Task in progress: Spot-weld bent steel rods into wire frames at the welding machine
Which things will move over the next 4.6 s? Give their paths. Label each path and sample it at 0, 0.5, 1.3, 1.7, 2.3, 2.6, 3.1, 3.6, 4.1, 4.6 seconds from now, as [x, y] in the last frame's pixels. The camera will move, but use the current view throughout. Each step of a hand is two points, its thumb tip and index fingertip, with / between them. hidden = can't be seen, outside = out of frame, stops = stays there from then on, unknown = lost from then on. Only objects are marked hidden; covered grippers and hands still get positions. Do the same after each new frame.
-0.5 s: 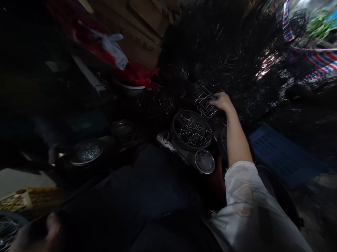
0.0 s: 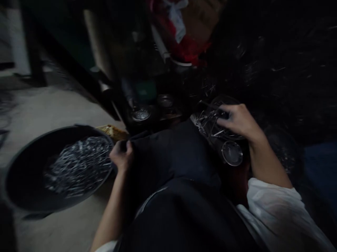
bunch of bent steel rods: [212, 120] [160, 161] [166, 164] stops
handful of short straight rods: hidden hidden hidden hidden [232, 148] [195, 131] [150, 145] [150, 142] [153, 141] [148, 136]
U-shaped steel rod: hidden hidden hidden hidden hidden [144, 141] [126, 136] [127, 132] [131, 131] [125, 125]
short straight steel rod: hidden hidden hidden hidden hidden hidden [136, 138] [138, 133] [142, 134] [135, 127]
left hand: [128, 142]/[128, 145] [125, 152]/[126, 150] [143, 164]/[146, 164] unknown
right hand: [217, 120]/[214, 117] [163, 160]/[162, 153] [226, 149]/[226, 147] unknown

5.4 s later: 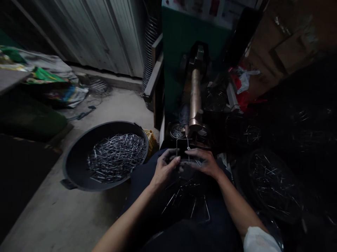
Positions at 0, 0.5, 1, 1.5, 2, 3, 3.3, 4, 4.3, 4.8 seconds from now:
handful of short straight rods: [197, 162] [197, 159] [207, 163] [215, 166] [222, 169] [211, 175] [207, 175] [207, 173] [211, 174] [199, 176]
U-shaped steel rod: [180, 142] [180, 142] [180, 125] [179, 124] [137, 151] hidden hidden hidden hidden hidden
short straight steel rod: [189, 148] [189, 148] [188, 130] [187, 128] [147, 153] hidden hidden hidden hidden hidden
U-shaped steel rod: hidden hidden hidden hidden hidden [172, 179] [167, 167] [178, 159] [181, 157] [181, 154]
short straight steel rod: hidden hidden hidden hidden hidden hidden [202, 171] [196, 167] [192, 163] [189, 159]
left hand: [182, 157]/[179, 151] [182, 153]/[179, 148] [183, 135]/[179, 132] [183, 133]/[178, 131] [143, 158]/[139, 157] [166, 188]/[169, 184] [167, 178]/[162, 182] [180, 171]/[175, 173] [184, 169]/[181, 163] [184, 168]/[181, 160]
right hand: [188, 165]/[185, 154] [188, 160]/[186, 150] [192, 140]/[193, 141] [196, 140]/[197, 140] [216, 175]/[217, 174] [206, 176]/[209, 169] [202, 177]/[205, 168] [198, 172]/[200, 172] [197, 174]/[194, 170] [189, 178]/[188, 165]

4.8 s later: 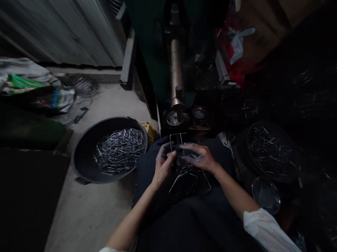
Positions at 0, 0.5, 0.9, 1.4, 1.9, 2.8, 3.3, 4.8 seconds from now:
handful of short straight rods: [193, 156] [193, 153] [193, 151] [192, 146] [191, 144] hidden hidden [216, 144]
U-shaped steel rod: [173, 138] [173, 135] [173, 133] [170, 128] [170, 127] [166, 108] [160, 113] hidden
short straight steel rod: [182, 142] [182, 140] [181, 138] [180, 133] [179, 132] [175, 112] [169, 116] hidden
left hand: [177, 151]/[174, 144] [176, 148]/[174, 140] [176, 146]/[173, 139] [174, 140]/[172, 135] [173, 139]/[172, 133] [171, 117]/[170, 114] [164, 122]/[161, 118] unknown
right hand: [184, 159]/[180, 148] [183, 155]/[180, 145] [183, 154]/[180, 143] [182, 149]/[178, 138] [181, 148]/[178, 138] [183, 122]/[184, 123] [193, 129]/[193, 127] [208, 144]/[211, 138]

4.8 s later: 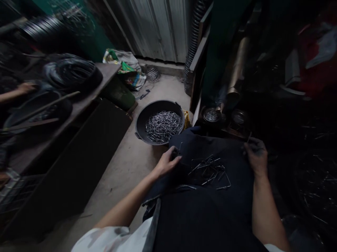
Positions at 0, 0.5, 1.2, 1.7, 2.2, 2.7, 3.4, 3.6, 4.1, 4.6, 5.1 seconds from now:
handful of short straight rods: [253, 146] [220, 143] [225, 139] [225, 137] [226, 132] [225, 130] hidden hidden hidden [253, 152] [257, 152]
U-shaped steel rod: hidden [205, 125] [215, 121] [214, 120] [214, 114] [214, 112] [215, 99] [214, 98] [196, 103] hidden hidden
short straight steel rod: [249, 139] [215, 129] [221, 126] [221, 125] [221, 120] [221, 118] [222, 104] [221, 102] [203, 108] hidden hidden
right hand: [244, 142]/[248, 139] [212, 144]/[210, 133] [218, 141]/[216, 131] [218, 139]/[217, 130] [217, 134]/[217, 125] [217, 131]/[216, 122] [226, 114]/[225, 115] [226, 112]/[224, 113] [243, 134]/[243, 132] [241, 148]/[242, 149] [245, 149]/[245, 148]

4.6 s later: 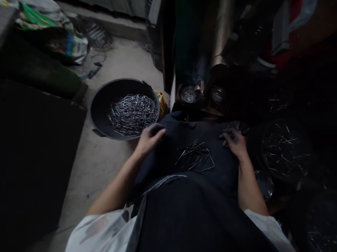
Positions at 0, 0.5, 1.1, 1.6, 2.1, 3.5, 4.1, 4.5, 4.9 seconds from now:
U-shaped steel rod: hidden [194, 145] [183, 117] [191, 112] [191, 110] [194, 103] [193, 99] stops
short straight steel rod: hidden hidden [209, 128] [200, 121] [201, 118] [203, 110] [203, 108] [202, 107] [203, 104]
left hand: [166, 130]/[164, 130] [188, 153]/[190, 153] [185, 128]/[180, 128] [193, 124]/[188, 123] [193, 123]/[188, 120] [196, 116]/[191, 114] [195, 112]/[192, 111] [195, 110]/[192, 109] [195, 108]/[192, 108]
right hand: [223, 132]/[223, 132] [226, 133]/[226, 131] [207, 142]/[208, 127] [198, 135]/[196, 122] [199, 133]/[196, 120] [201, 127]/[199, 113] [201, 124]/[199, 110] [200, 122]/[199, 109] [201, 120]/[199, 107]

